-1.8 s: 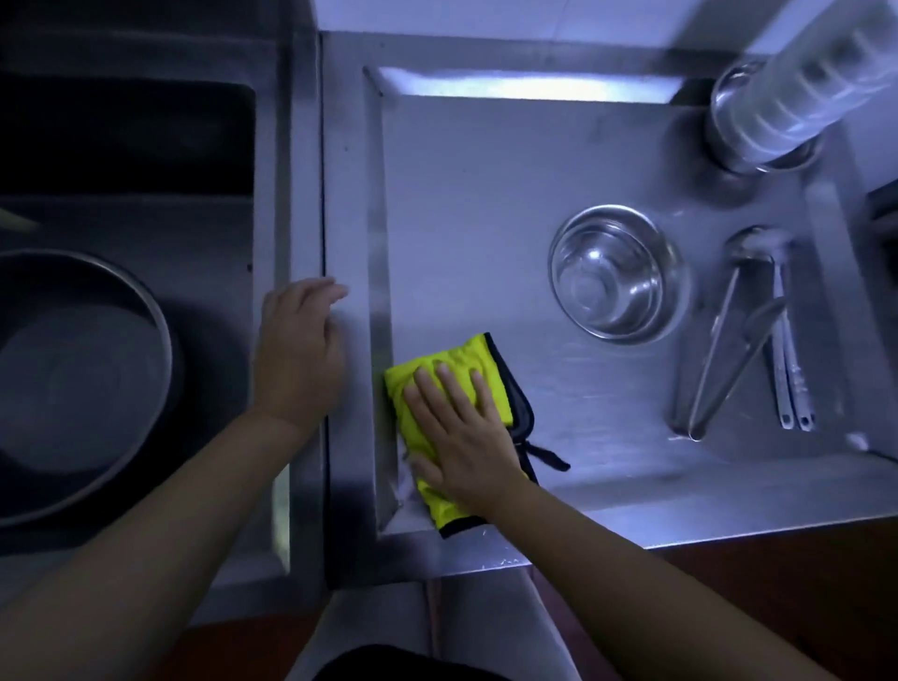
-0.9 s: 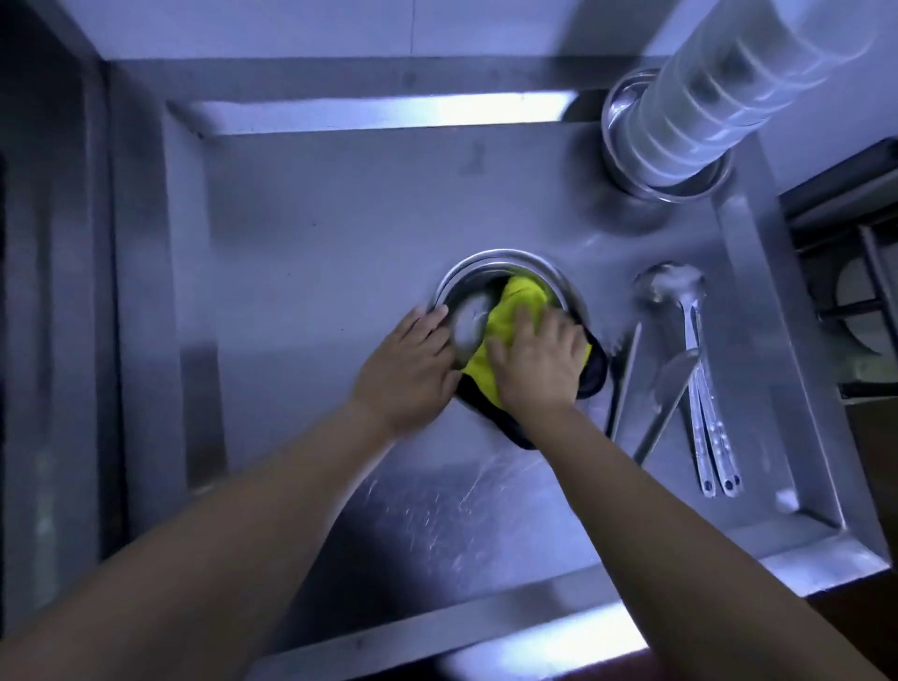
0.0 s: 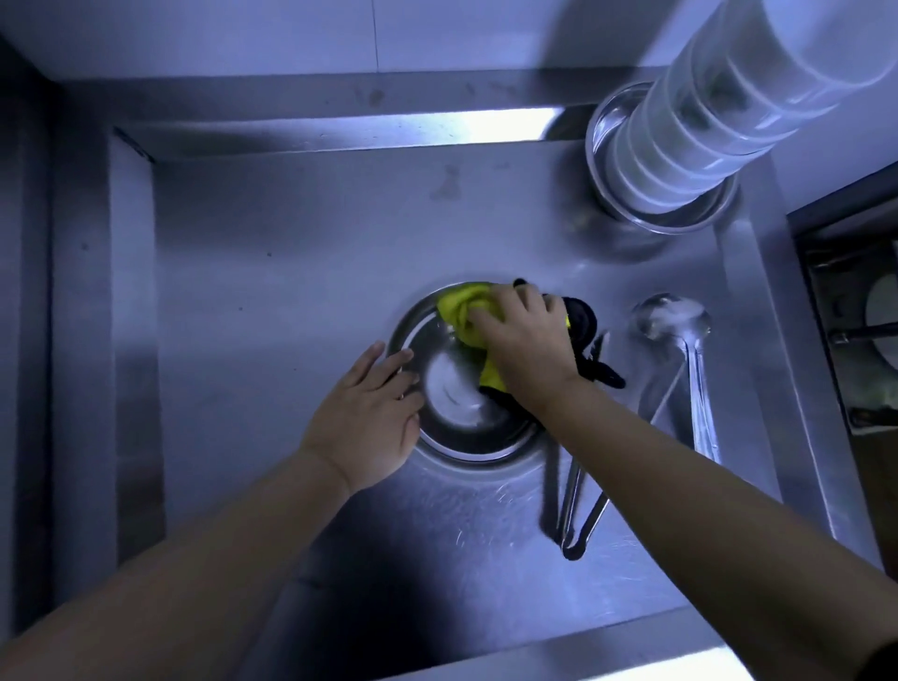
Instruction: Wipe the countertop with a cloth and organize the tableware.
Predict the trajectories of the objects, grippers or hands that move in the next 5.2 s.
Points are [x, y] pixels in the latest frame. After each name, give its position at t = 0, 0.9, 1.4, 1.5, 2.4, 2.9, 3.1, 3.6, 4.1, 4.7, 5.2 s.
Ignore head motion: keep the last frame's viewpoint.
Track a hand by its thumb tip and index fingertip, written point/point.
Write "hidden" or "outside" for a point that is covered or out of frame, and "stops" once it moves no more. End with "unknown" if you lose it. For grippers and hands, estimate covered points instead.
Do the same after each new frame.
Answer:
yellow cloth with black trim: [516, 337] [457, 351] [481, 394] [449, 377] [531, 476] [516, 313] [547, 383] [565, 376] [539, 348] [422, 511] [334, 286]
left hand: [411, 408]/[407, 406] [411, 407]/[407, 405] [409, 409]/[415, 395] [377, 391]/[388, 362] [418, 415]/[407, 420] [416, 403]/[406, 417] [416, 401]/[406, 417] [415, 405]/[406, 420] [412, 410]/[406, 419] [259, 459]/[271, 409] [52, 510]/[87, 463]
right hand: [503, 335]/[490, 321] [448, 350]/[440, 329] [508, 384]/[489, 337] [471, 358]/[468, 309] [506, 456]/[492, 435] [506, 347]/[490, 332] [511, 397]/[510, 381] [554, 389]/[545, 386] [509, 365]/[501, 345] [364, 562]/[370, 483] [280, 307]/[291, 242]

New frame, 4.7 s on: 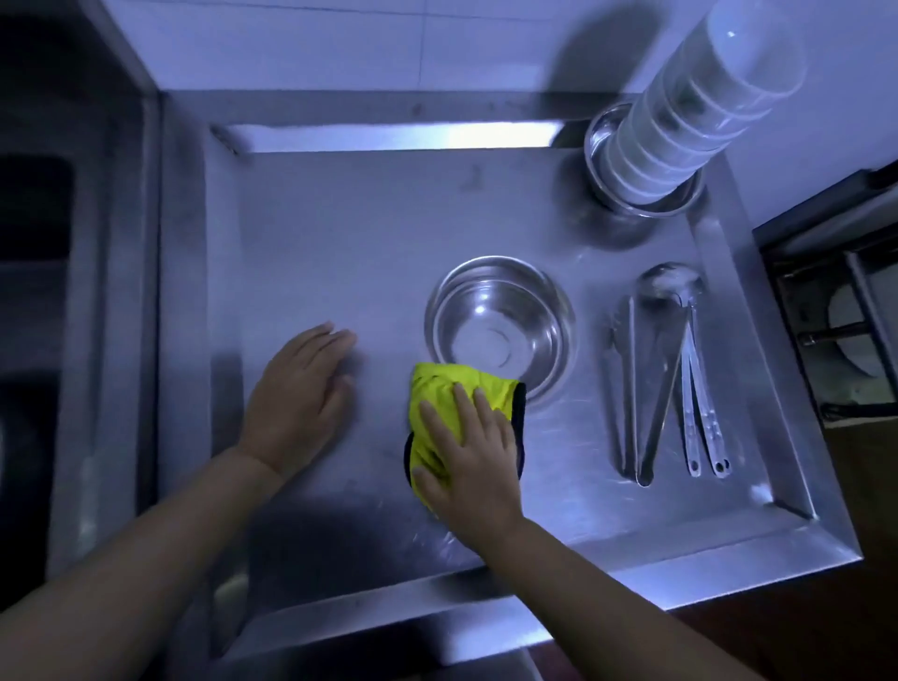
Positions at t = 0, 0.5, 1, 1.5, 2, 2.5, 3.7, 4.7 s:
yellow cloth with black trim: [463, 428] [387, 254] [301, 443] [458, 508] [363, 608] [445, 612] [727, 547] [607, 352]
steel tongs: [651, 386] [651, 386] [651, 386] [651, 386] [651, 386] [651, 386] [651, 386] [371, 424]
left hand: [343, 371]/[345, 340] [187, 400]/[209, 370] [157, 444]/[185, 408] [162, 514]/[194, 476] [183, 527]/[216, 491] [169, 551]/[206, 513] [654, 459]/[631, 424] [357, 460]/[346, 462]
right hand: [417, 469]/[420, 407] [344, 269]/[354, 218] [265, 485]/[254, 427] [397, 515]/[435, 444] outside/[330, 600] [384, 667]/[411, 590] [718, 576]/[710, 533] [561, 385]/[582, 301]

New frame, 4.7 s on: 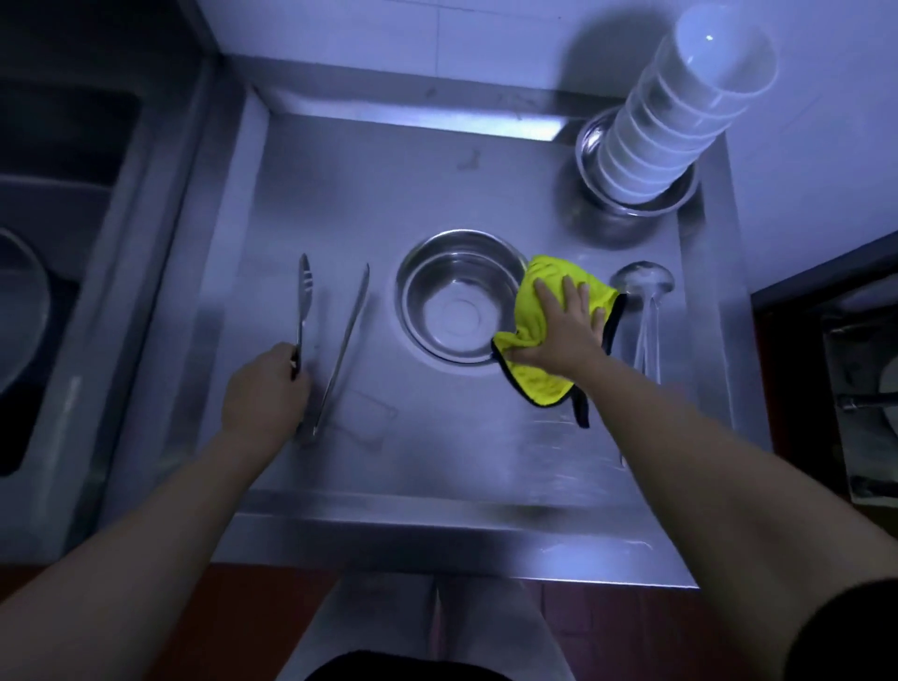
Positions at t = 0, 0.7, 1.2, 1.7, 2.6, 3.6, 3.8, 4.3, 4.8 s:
yellow cloth with black trim: [557, 330] [531, 460] [643, 434] [658, 448] [560, 275] [554, 466] [549, 463] [594, 506] [683, 501]
bunch of steel ladles: [647, 344] [647, 344] [647, 344] [612, 366] [401, 413] [331, 449] [331, 451] [378, 500] [378, 500]
left hand: [296, 367]/[288, 369] [379, 367]/[381, 333] [625, 347]/[626, 329] [628, 322]/[632, 336] [412, 409]/[404, 413] [338, 455]/[336, 438] [333, 472]/[332, 451] [534, 447]/[565, 401] [590, 462]/[607, 452]
right hand: [507, 352]/[542, 279] [528, 471]/[525, 426] [655, 446]/[644, 406] [687, 496]/[670, 447] [532, 303]/[536, 230] [538, 458]/[565, 414] [591, 447]/[614, 419] [705, 528]/[674, 517] outside

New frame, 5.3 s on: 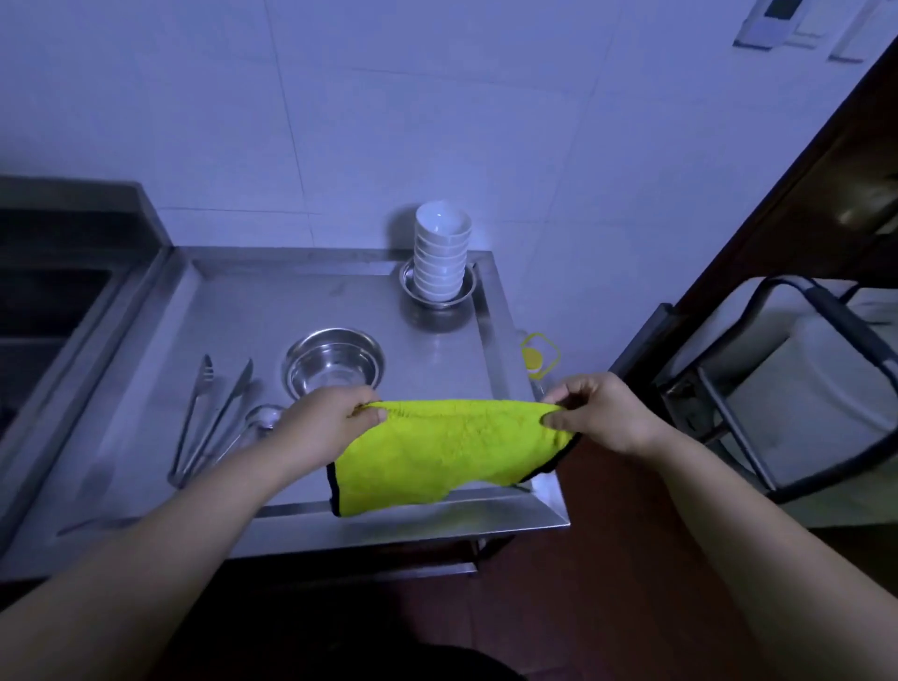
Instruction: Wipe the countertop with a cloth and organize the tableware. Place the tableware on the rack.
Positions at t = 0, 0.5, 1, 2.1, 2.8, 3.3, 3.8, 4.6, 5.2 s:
yellow cloth with black trim: [446, 452] [442, 497] [417, 489] [417, 489] [417, 489] [417, 489] [417, 489] hidden hidden
steel tongs: [206, 418] [206, 418] [206, 418] [206, 418] [209, 402] [172, 412] [64, 617] hidden hidden
bunch of steel ladles: [236, 442] [236, 442] [236, 442] [177, 450] [331, 398] [320, 380] [267, 426] hidden hidden
left hand: [385, 411]/[371, 424] [370, 453]/[380, 444] [266, 479]/[266, 462] [147, 426]/[147, 397] [185, 427]/[167, 394] [162, 439]/[133, 416] [67, 658]/outside unknown
right hand: [545, 423]/[544, 412] [524, 444]/[508, 441] [466, 422]/[452, 421] [208, 446]/[195, 445] [340, 401]/[338, 413] [329, 391]/[328, 387] [246, 442]/[243, 443] unknown

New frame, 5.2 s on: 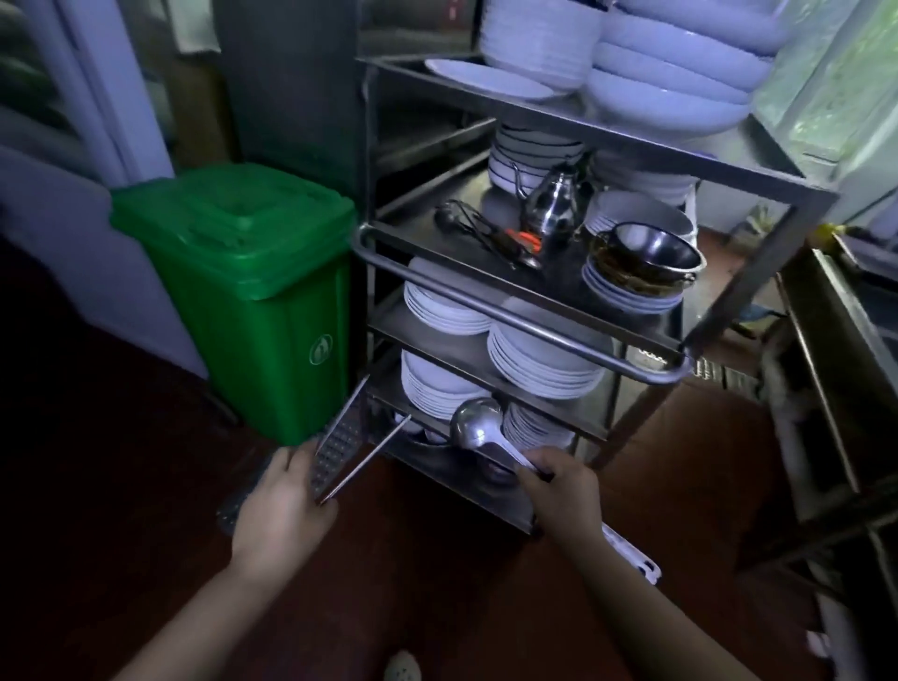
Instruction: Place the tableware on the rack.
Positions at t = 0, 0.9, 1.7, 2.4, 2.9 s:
steel tongs: [348, 447] [359, 216] [399, 198] [468, 199] [457, 222]
bunch of steel ladles: [550, 484] [482, 229] [438, 213] stops
left hand: [336, 504]/[319, 440] [348, 250]/[339, 213] [381, 233]/[389, 196] [387, 203]/[401, 189] [379, 216]/[391, 206]
right hand: [520, 472]/[513, 468] [461, 225]/[460, 225] [436, 228]/[433, 216] [478, 210]/[479, 206] [470, 230]/[473, 231]

